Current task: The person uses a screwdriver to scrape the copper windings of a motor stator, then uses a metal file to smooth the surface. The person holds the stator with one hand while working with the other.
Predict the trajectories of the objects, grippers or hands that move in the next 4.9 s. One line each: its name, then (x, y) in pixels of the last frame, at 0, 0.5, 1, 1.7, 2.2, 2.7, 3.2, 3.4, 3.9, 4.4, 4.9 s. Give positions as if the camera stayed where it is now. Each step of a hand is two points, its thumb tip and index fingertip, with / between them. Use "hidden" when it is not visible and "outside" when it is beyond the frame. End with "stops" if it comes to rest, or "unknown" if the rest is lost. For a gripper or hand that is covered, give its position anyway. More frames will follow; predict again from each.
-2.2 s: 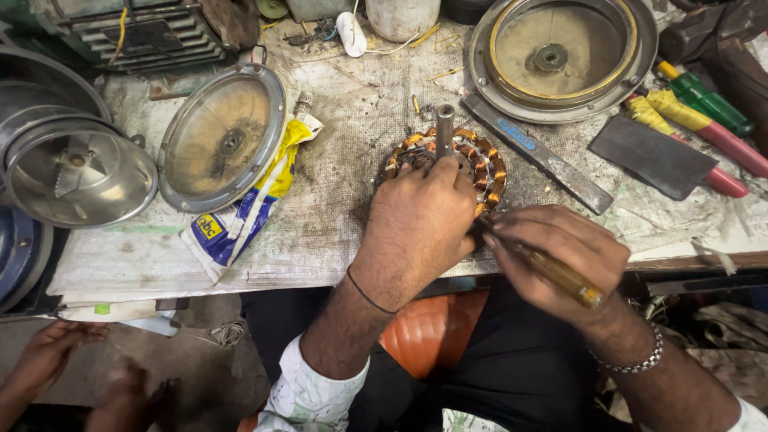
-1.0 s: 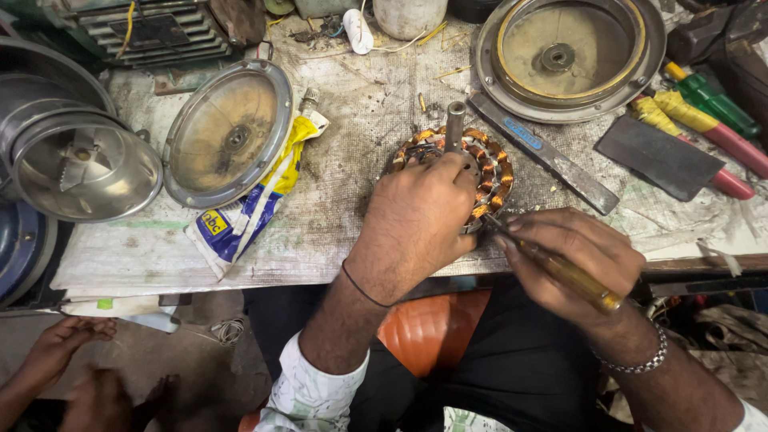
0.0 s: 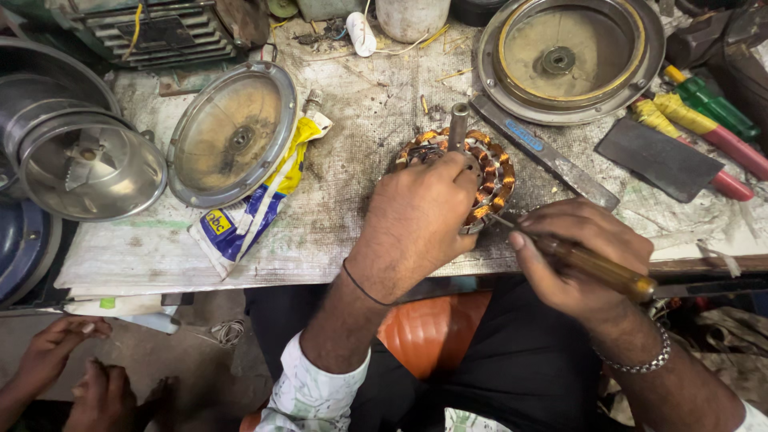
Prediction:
amber-handled screwdriver: (574, 256) (573, 270) (558, 277) (552, 275) (564, 242) (559, 265) (554, 269) (555, 270) (559, 280) (552, 267) (565, 250)
left hand: (469, 230)/(459, 190) (448, 243)/(450, 191) (471, 253)/(440, 199) (458, 210)/(449, 187) (455, 221)/(447, 201) (458, 220)/(447, 189) (459, 222)/(449, 202) (458, 221)/(449, 200) (466, 232)/(449, 201) (469, 239)/(451, 194) (473, 237)/(456, 192)
right hand: (517, 231)/(531, 225) (516, 239)/(530, 234) (502, 245)/(513, 239) (500, 241)/(514, 234) (512, 230)/(533, 216) (503, 229)/(536, 228) (503, 236)/(521, 237) (500, 243)/(517, 239) (506, 241)/(530, 246) (499, 237)/(518, 231) (505, 231)/(526, 220)

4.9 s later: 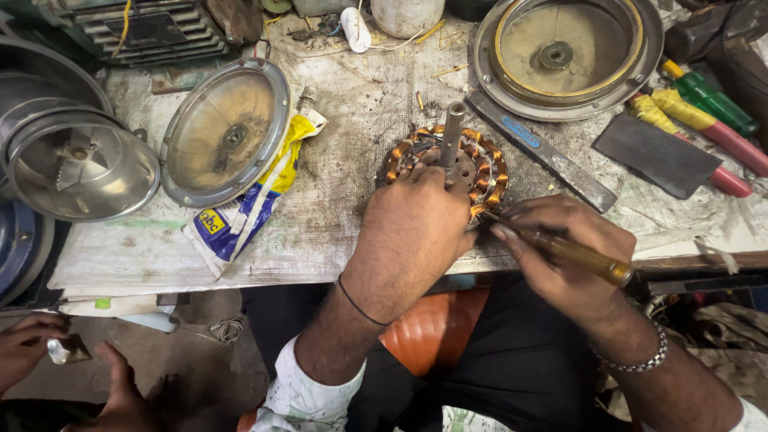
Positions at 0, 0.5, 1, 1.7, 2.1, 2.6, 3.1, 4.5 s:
amber-handled screwdriver: (562, 247) (574, 270) (564, 271) (541, 277) (558, 241) (568, 265) (547, 211) (507, 157)
left hand: (469, 234)/(452, 189) (464, 242)/(446, 195) (458, 256)/(440, 192) (464, 240)/(449, 189) (478, 242)/(449, 191) (474, 239)/(452, 190) (469, 251)/(417, 105) (460, 261)/(442, 74)
right hand: (501, 229)/(522, 217) (515, 232)/(539, 236) (508, 235)/(531, 239) (489, 249)/(505, 239) (499, 238)/(516, 225) (512, 237)/(536, 233) (517, 214)/(536, 174) (547, 192)/(532, 166)

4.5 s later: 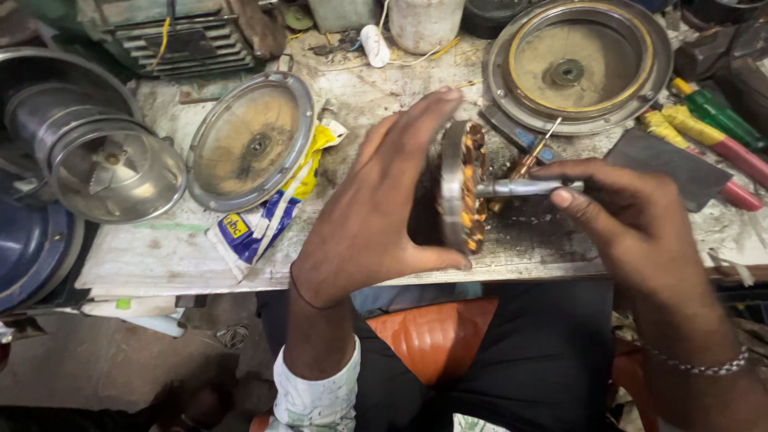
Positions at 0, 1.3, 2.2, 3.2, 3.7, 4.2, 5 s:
copper-wound motor stator with shaft: (463, 187) (442, 188) (443, 189) (452, 193) (450, 187) stops
dark grey sandpaper piece: (670, 166) (585, 160) (591, 173) (529, 174) (600, 166) (593, 175) (566, 155)
left hand: (473, 269)/(461, 89) (465, 264)/(436, 112) (468, 257)/(437, 113) (490, 247)/(439, 113) (488, 243)/(436, 117) stops
right hand: (558, 203)/(543, 178) (594, 209)/(568, 156) (552, 217)/(568, 184) (513, 188)/(541, 104) (659, 149)/(548, 128) (639, 143)/(555, 136) (577, 166)/(578, 158)

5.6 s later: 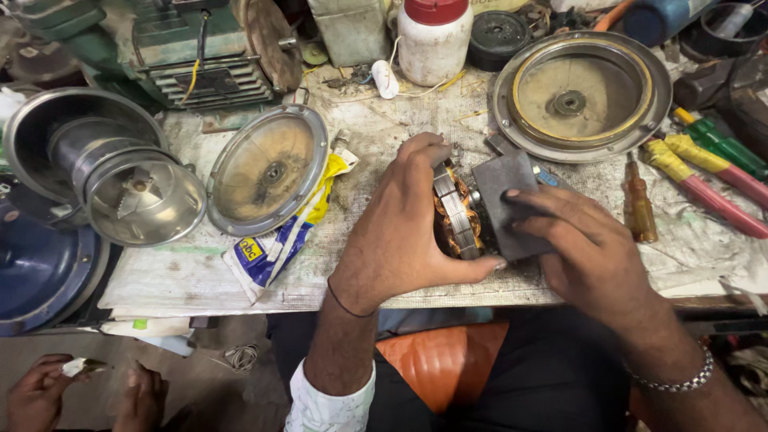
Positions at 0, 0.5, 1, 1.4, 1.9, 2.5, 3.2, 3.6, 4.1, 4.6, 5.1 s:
dark grey sandpaper piece: (514, 204) (524, 214) (518, 203) (520, 208) (503, 213) (504, 220) (509, 208) (492, 225) (510, 203) (509, 209) (493, 221)
left hand: (495, 266)/(443, 145) (493, 265)/(441, 145) (496, 263)/(438, 142) (496, 266)/(439, 144) (496, 265)/(444, 146) (498, 263)/(439, 155) (490, 278)/(429, 153) (492, 282)/(435, 153) (489, 279)/(442, 150) (484, 270)/(440, 142) (474, 263)/(428, 141)
right hand: (535, 243)/(524, 223) (532, 220)/(573, 181) (501, 230)/(498, 186) (501, 230)/(536, 188) (491, 239)/(505, 182) (511, 234)/(504, 196) (503, 226)/(491, 185) (498, 235)/(482, 200) (511, 232)/(495, 186) (509, 226)/(496, 187) (505, 229)/(489, 188)

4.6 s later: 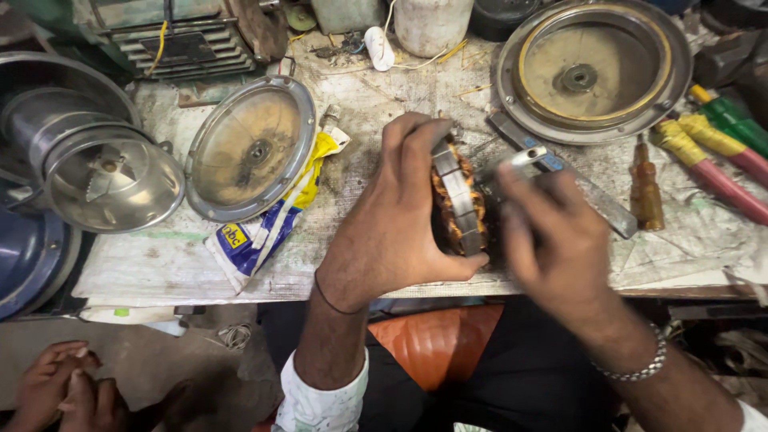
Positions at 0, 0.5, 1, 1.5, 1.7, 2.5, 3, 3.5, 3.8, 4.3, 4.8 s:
dark grey sandpaper piece: (510, 192) (492, 205) (493, 202) (494, 196) (494, 199) (497, 195) (499, 198) (515, 188) (514, 187) (510, 191) (492, 197)
left hand: (482, 256)/(440, 120) (472, 249)/(427, 119) (483, 246)/(421, 121) (486, 256)/(427, 123) (486, 255)/(429, 127) (484, 257)/(435, 120) (484, 262)/(434, 126) (484, 269)/(436, 124) (486, 266)/(439, 126) (483, 264)/(433, 123) (482, 261)/(437, 120)
right hand: (509, 210)/(497, 169) (504, 213)/(489, 170) (500, 223)/(488, 176) (501, 223)/(489, 178) (499, 226)/(487, 178) (501, 219)/(494, 183) (504, 222)/(497, 183) (509, 213)/(505, 173) (517, 208)/(511, 168) (509, 215)/(501, 178) (500, 223)/(488, 184)

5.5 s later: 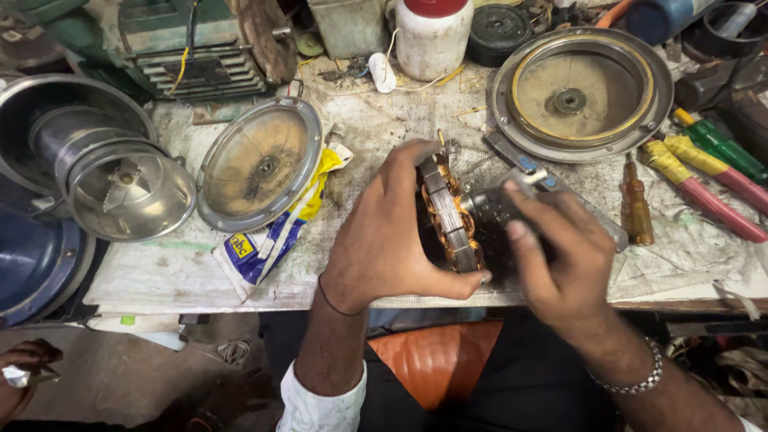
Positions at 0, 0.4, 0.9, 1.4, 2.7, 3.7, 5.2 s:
copper-wound motor stator with shaft: (449, 214) (445, 212) (439, 210) (443, 216) (437, 215) stops
dark grey sandpaper piece: (510, 202) (531, 200) (530, 194) (530, 196) (518, 198) (505, 200) (500, 200)
left hand: (478, 275)/(429, 142) (473, 272)/(418, 146) (472, 271)/(412, 138) (470, 275)/(423, 148) (461, 273)/(417, 147) (454, 266)/(409, 140) (466, 266)/(410, 153)
right hand: (511, 224)/(505, 183) (517, 216)/(515, 177) (519, 213)/(517, 170) (528, 216)/(523, 171) (518, 221)/(511, 180) stops

